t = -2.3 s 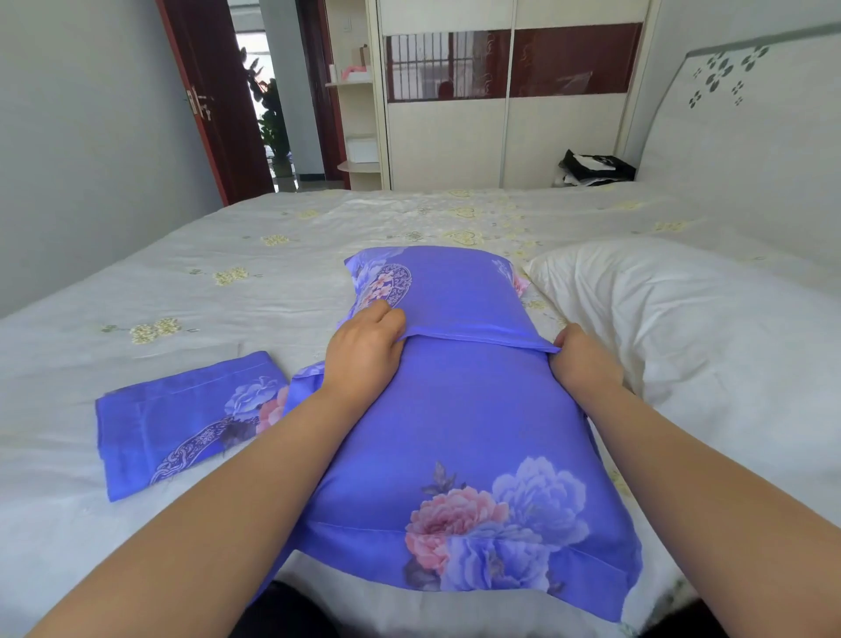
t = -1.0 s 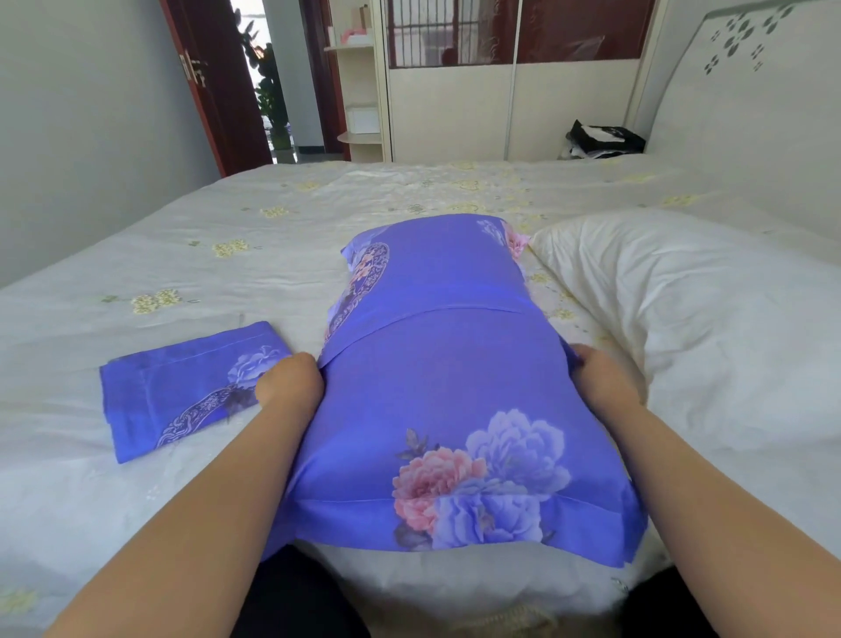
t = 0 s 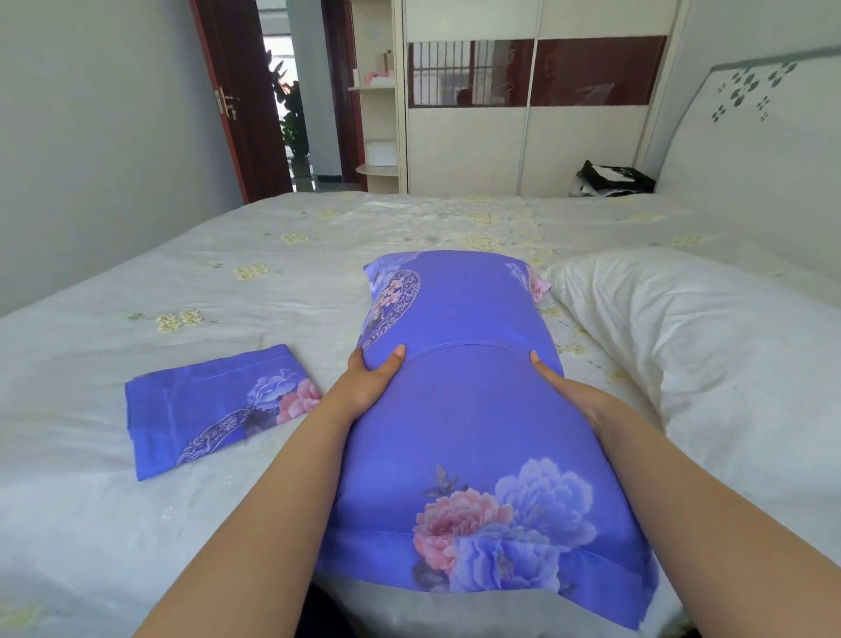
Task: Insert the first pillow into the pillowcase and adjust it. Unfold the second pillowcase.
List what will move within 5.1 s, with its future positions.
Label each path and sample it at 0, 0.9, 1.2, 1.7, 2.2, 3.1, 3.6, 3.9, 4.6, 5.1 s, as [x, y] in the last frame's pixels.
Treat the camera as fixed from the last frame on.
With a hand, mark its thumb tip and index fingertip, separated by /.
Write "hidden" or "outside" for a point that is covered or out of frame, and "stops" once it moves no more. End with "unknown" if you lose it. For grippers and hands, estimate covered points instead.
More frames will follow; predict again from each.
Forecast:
pillow in purple floral case: [467, 388] [191, 243] [191, 266] stops
purple floral pillowcase: [217, 405] [202, 394] [208, 396] [214, 399] [390, 375] [452, 413] [468, 392] [464, 398] [494, 448] [499, 466]
left hand: [404, 348]/[373, 349] [273, 370]/[256, 354] [280, 393]/[261, 377] [298, 404]/[273, 384] [336, 369]/[321, 370] [444, 407]/[455, 391] [376, 365]/[375, 358] [274, 373]/[269, 360] [501, 469]/[521, 464] [465, 438]/[437, 447]
right hand: [534, 349]/[522, 384] [232, 296]/[235, 251] [259, 377]/[268, 357] [301, 383]/[304, 396] [444, 344]/[439, 346] [467, 398]/[462, 413] [511, 377]/[503, 370] [596, 332]/[593, 339] [508, 416]/[509, 455] [526, 437]/[533, 454]

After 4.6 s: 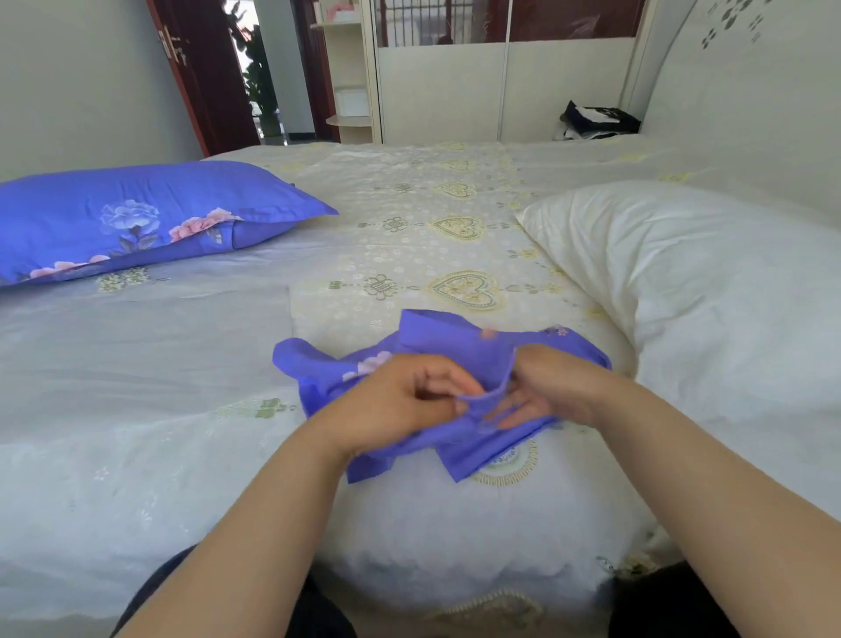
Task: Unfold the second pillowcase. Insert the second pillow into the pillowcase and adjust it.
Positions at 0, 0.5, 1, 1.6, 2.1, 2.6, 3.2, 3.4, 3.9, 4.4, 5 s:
purple floral pillowcase: [447, 381] [455, 402] [435, 362] [424, 352] [421, 274] [409, 453] [389, 380] [390, 406] [373, 387] [357, 383] [341, 379]
white pillow: [703, 292] [703, 292] [703, 292] [703, 292] [703, 292] [703, 292] [703, 292] [703, 292] [703, 292] [703, 292] [827, 294]
left hand: [457, 406]/[478, 398] [426, 380]/[395, 390] [261, 297]/[272, 320] [240, 289]/[282, 299] [169, 275]/[167, 229] [305, 385]/[273, 403] [301, 279]/[241, 251] [415, 349]/[386, 353] [340, 299]/[355, 324] [270, 314]/[253, 285] [615, 368]/[611, 353]
right hand: [466, 349]/[469, 393] [487, 372]/[497, 391] [617, 283]/[621, 309] [535, 304]/[534, 330] [720, 218]/[704, 229] [491, 350]/[523, 333] [450, 354]/[465, 335] [444, 390]/[455, 398] [415, 384]/[409, 377] [426, 375]/[428, 360] [749, 345]/[821, 327]

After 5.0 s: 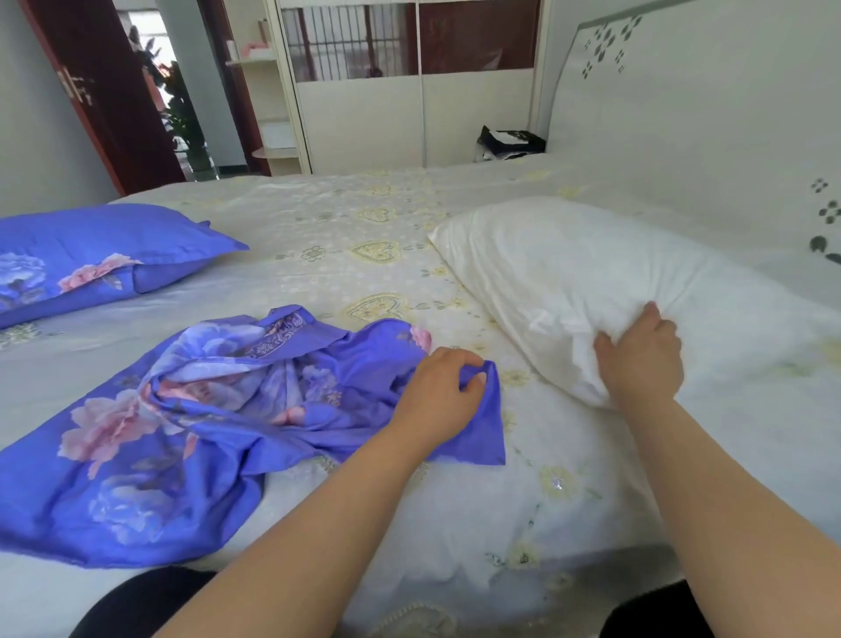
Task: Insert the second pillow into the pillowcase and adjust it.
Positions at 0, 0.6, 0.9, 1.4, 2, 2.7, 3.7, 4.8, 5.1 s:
purple floral pillowcase: [236, 414] [196, 416] stops
white pillow: [618, 289] [549, 327] [544, 338] [570, 294] [578, 367] [551, 353] [545, 336] [579, 340] [576, 339]
left hand: [481, 371]/[481, 357] [399, 352]/[384, 303] [427, 305]/[380, 297] [394, 282]/[390, 232] [490, 477]/[464, 384] [434, 409]/[415, 372] [435, 405]/[397, 358] [420, 424]/[398, 388] [416, 424]/[403, 383]
right hand: [600, 336]/[652, 314] [508, 294]/[510, 286] [597, 298]/[659, 335] [522, 303]/[554, 284] [451, 370]/[457, 336] [430, 444]/[437, 347] [434, 416]/[447, 365] [427, 461]/[431, 388] [405, 458]/[413, 384]

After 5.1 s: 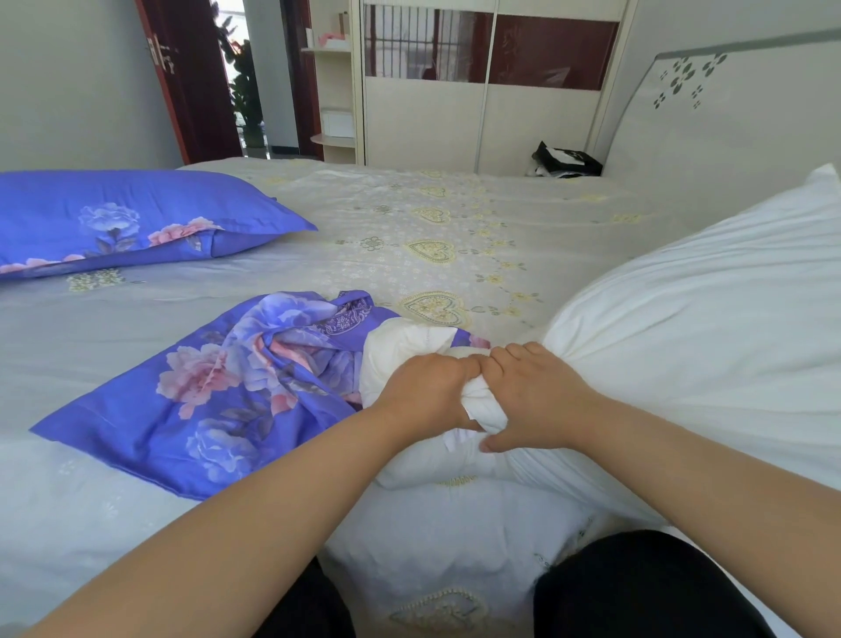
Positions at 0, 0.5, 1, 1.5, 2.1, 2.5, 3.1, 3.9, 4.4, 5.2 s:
purple floral pillowcase: [252, 381] [282, 393] [296, 400] [269, 409] [248, 408] [232, 422] [256, 410] [257, 393] [264, 379] [270, 349]
white pillow: [670, 362] [634, 367] [538, 308] [511, 335] [536, 356] [531, 354] [559, 332] [539, 332] [540, 335] [513, 342]
left hand: [492, 417]/[480, 378] [309, 312]/[276, 304] [266, 350]/[257, 364] [240, 348]/[253, 343] [221, 289]/[252, 306] [207, 324]/[213, 323] [333, 249]/[346, 245] [257, 261]/[268, 255] [267, 321]/[271, 319] [260, 355]/[259, 337]
right hand: [476, 448]/[488, 380] [490, 379]/[502, 343] [346, 272]/[375, 237] [348, 328]/[380, 292] [370, 389]/[355, 332] [349, 412]/[331, 356] [331, 409]/[335, 366] [288, 380]/[277, 295] [303, 368]/[309, 324] [314, 373]/[335, 354]

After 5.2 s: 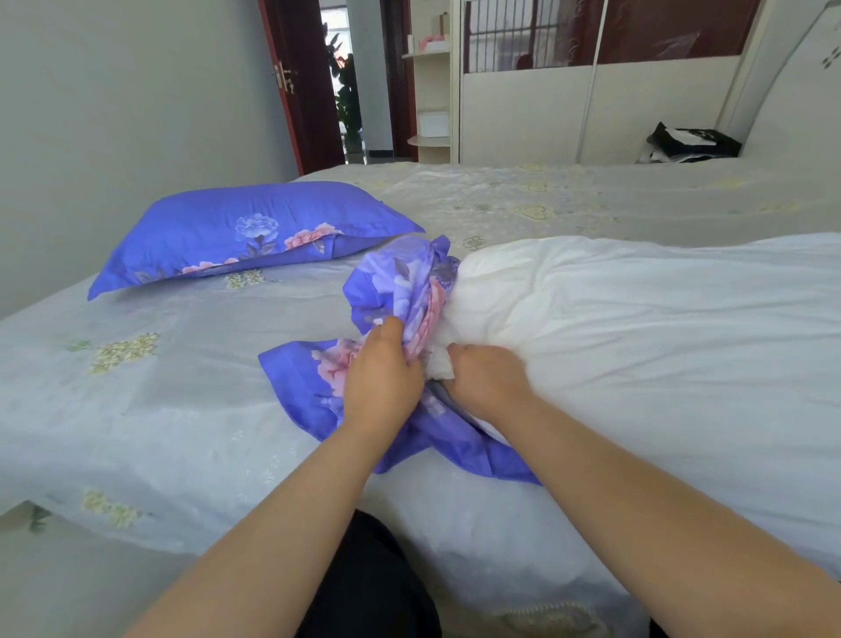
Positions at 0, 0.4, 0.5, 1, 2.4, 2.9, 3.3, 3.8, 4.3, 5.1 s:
purple floral pillowcase: [388, 349] [387, 340] [379, 344] [389, 365] [465, 389] [429, 399] [438, 426] [421, 439] [423, 460] [409, 463]
white pillow: [650, 355] [632, 345] [629, 342] [650, 365] [771, 394] [709, 387] [736, 357] [707, 331] [705, 359] [662, 375]
left hand: [392, 356]/[391, 339] [414, 354]/[409, 352] [438, 345]/[443, 350] [464, 381]/[457, 404] [336, 365]/[338, 369] [310, 334]/[321, 368] [381, 254]/[395, 284] [340, 235]/[327, 266] [366, 305]/[360, 319] [334, 337]/[351, 340]
right hand: [435, 374]/[453, 357] [434, 306]/[456, 311] [443, 306]/[452, 309] [440, 332]/[438, 340] [623, 353]/[637, 377] [477, 329]/[511, 346] [479, 336]/[525, 374] [400, 293]/[461, 320] [451, 316]/[463, 320] [437, 314]/[450, 329]

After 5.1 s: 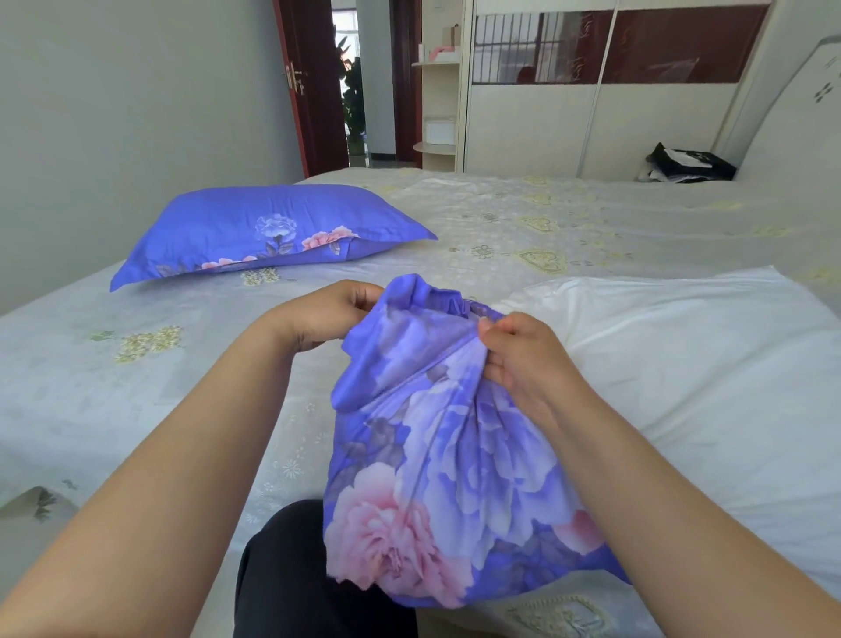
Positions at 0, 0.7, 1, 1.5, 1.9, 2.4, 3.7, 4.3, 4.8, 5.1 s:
purple floral pillowcase: [447, 454] [459, 495] [471, 515] [458, 527] [451, 518] [460, 529] [483, 450] [500, 369] [503, 370] [495, 361]
white pillow: [683, 381] [707, 397] [694, 401] [663, 397] [677, 398] [666, 399] [753, 339] [838, 430] outside [826, 429]
left hand: [378, 336]/[395, 339] [415, 360]/[409, 349] [415, 397]/[428, 411] [363, 399]/[376, 399] [412, 424]/[405, 428] [322, 325]/[352, 384] [365, 277]/[362, 293] [347, 228]/[354, 250] [358, 231]/[368, 244] [366, 221]/[367, 234]
right hand: [474, 318]/[488, 333] [452, 337]/[471, 352] [460, 371]/[445, 387] [433, 380]/[435, 394] [456, 378]/[457, 389] [440, 371]/[452, 366] [513, 261]/[514, 279] [729, 199]/[716, 224] [714, 196]/[678, 214] [736, 228]/[722, 228]

